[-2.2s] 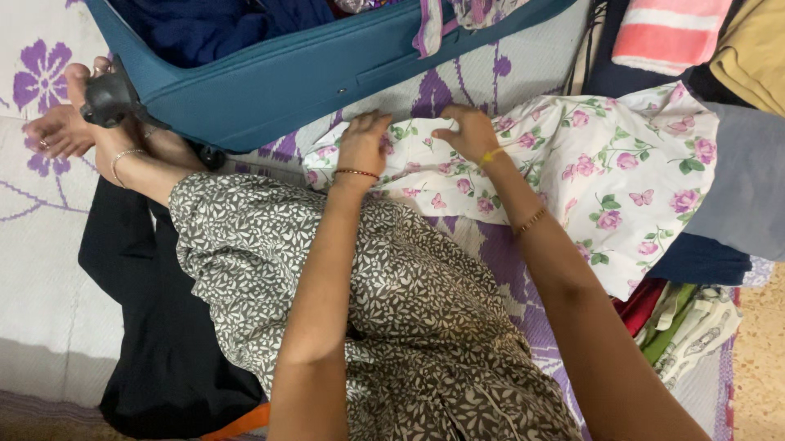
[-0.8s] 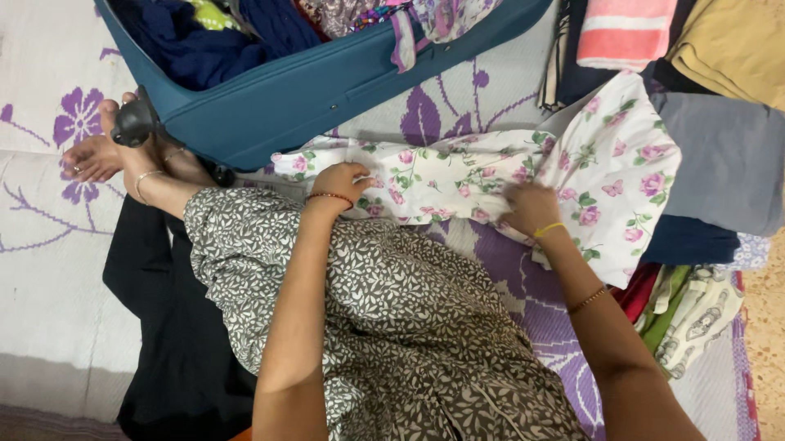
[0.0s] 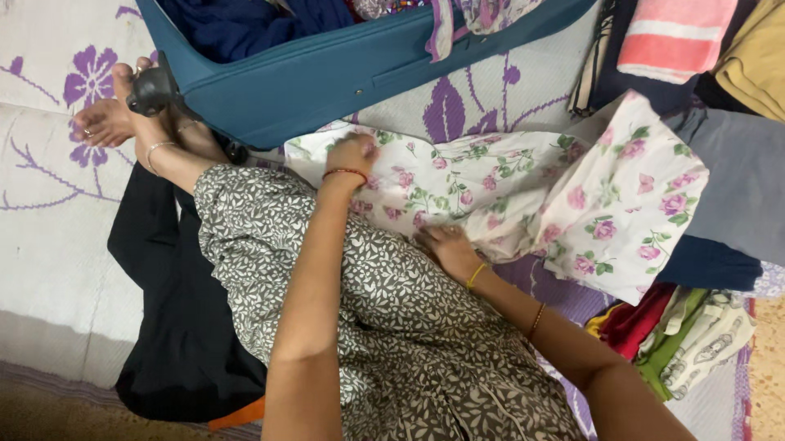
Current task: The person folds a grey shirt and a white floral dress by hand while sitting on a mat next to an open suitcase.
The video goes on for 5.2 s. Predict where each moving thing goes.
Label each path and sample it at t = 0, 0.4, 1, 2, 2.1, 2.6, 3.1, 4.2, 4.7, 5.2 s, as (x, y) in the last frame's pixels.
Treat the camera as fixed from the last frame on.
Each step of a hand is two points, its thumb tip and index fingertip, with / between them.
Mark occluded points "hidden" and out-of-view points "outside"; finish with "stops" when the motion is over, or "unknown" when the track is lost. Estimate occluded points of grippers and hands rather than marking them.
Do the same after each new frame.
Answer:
white floral dress: (515, 190) (523, 196) (540, 210) (488, 159) (476, 158) (458, 160) (459, 147) (501, 172) (570, 174) (588, 233)
left hand: (378, 155)/(372, 148) (387, 180)/(386, 176) (450, 152)/(443, 143) (364, 166)/(369, 154) (348, 175)/(353, 165) (321, 164)/(325, 156) (276, 137)/(281, 122) (220, 152)/(200, 128) (221, 151)/(180, 119) (372, 86)/(364, 69)
right hand: (428, 242)/(422, 233) (442, 164)/(456, 134) (461, 163)/(471, 141) (529, 242)/(528, 232) (508, 252)/(512, 244) (473, 183)/(465, 137) (568, 141)/(576, 119) (718, 118)/(705, 93) unknown

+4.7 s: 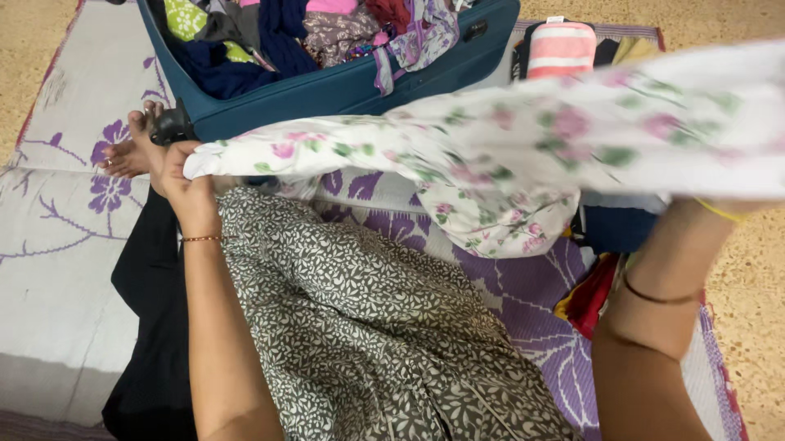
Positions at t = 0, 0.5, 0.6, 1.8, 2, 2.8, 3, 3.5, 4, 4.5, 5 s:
white floral dress: (472, 153) (501, 201) (511, 207) (510, 193) (506, 193) (502, 199) (498, 204) (501, 207) stops
left hand: (204, 156)/(174, 131) (319, 112)/(312, 101) (339, 144)/(334, 120) (330, 208)/(315, 209) (353, 183)/(354, 186) (335, 176)/(327, 161) (332, 177)/(319, 161) (315, 227)/(300, 222) (304, 229)/(302, 231) (320, 208)/(297, 216) (319, 219)/(306, 216)

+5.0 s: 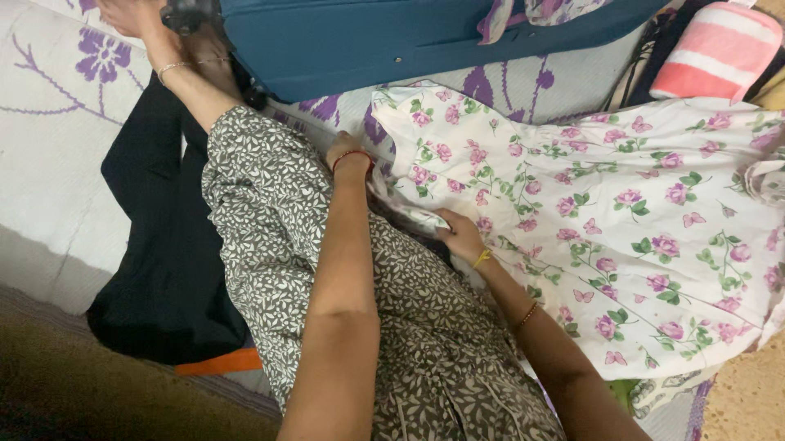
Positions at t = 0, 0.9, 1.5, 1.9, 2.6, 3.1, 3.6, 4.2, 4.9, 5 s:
white floral dress: (583, 220) (580, 218) (580, 222) (579, 220) (590, 221) (578, 220) (580, 222) (573, 213) stops
left hand: (362, 148)/(347, 140) (361, 127)/(359, 119) (342, 126)/(340, 126) (326, 119)/(332, 128) (340, 137)/(332, 143) (349, 146)/(332, 145) (373, 138)/(364, 131) (413, 179)/(409, 177) (405, 172)/(404, 171) (405, 171)/(403, 169)
right hand: (438, 229)/(432, 211) (378, 161)/(387, 160) (412, 151)/(423, 145) (420, 238)/(426, 200) (480, 213)/(488, 209) (432, 206)/(433, 179) (402, 225)/(410, 179) (445, 122)/(463, 95) (406, 157)/(407, 142) (402, 157)/(405, 144)

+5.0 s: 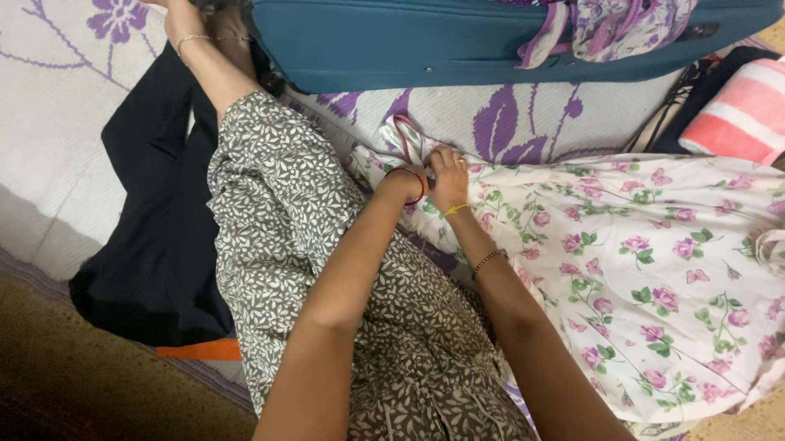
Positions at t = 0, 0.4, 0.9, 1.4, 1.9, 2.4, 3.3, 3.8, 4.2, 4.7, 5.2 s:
white floral dress: (589, 251) (590, 249) (601, 258) (598, 266) (599, 265) (598, 275) (603, 277) (625, 270) (647, 286) (677, 311) (685, 325)
left hand: (423, 185)/(421, 182) (435, 172)/(436, 154) (425, 178)/(426, 163) (414, 169)/(411, 150) (405, 169)/(402, 169) (467, 218)/(464, 213) (447, 185)/(443, 179) (497, 214)/(476, 199) (530, 208)/(514, 161) (540, 221)/(535, 167) (531, 186)/(510, 142)
right hand: (423, 172)/(429, 159) (423, 186)/(427, 165) (531, 189)/(522, 178) (490, 217)/(500, 201) (462, 224)/(476, 195) (451, 215)/(466, 187) (431, 231)/(444, 200) (532, 170)/(517, 160) (549, 189)/(513, 166) (566, 219)/(504, 171) (537, 251)/(554, 180)

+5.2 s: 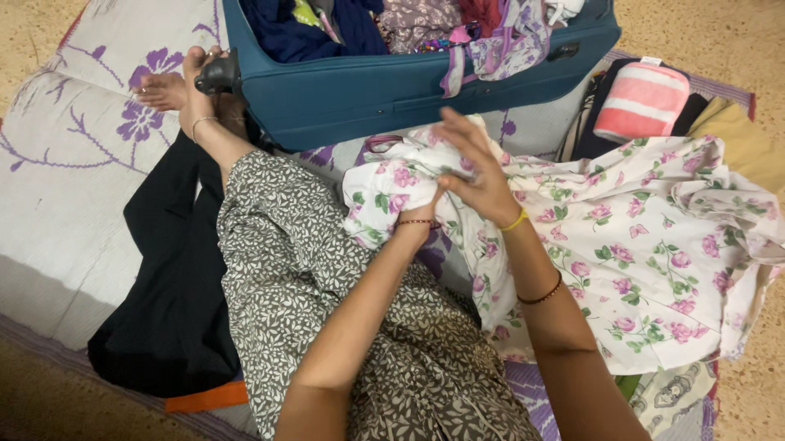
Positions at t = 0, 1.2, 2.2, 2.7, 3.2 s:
white floral dress: (577, 239) (345, 139) (344, 116) (437, 97) (475, 107)
left hand: (452, 175)/(434, 151) (130, 26)/(130, 1) (226, 11)/outside unknown
right hand: (434, 181)/(433, 133) (521, 242)/(517, 211) (489, 184)/(501, 160) (459, 197)/(465, 198) outside

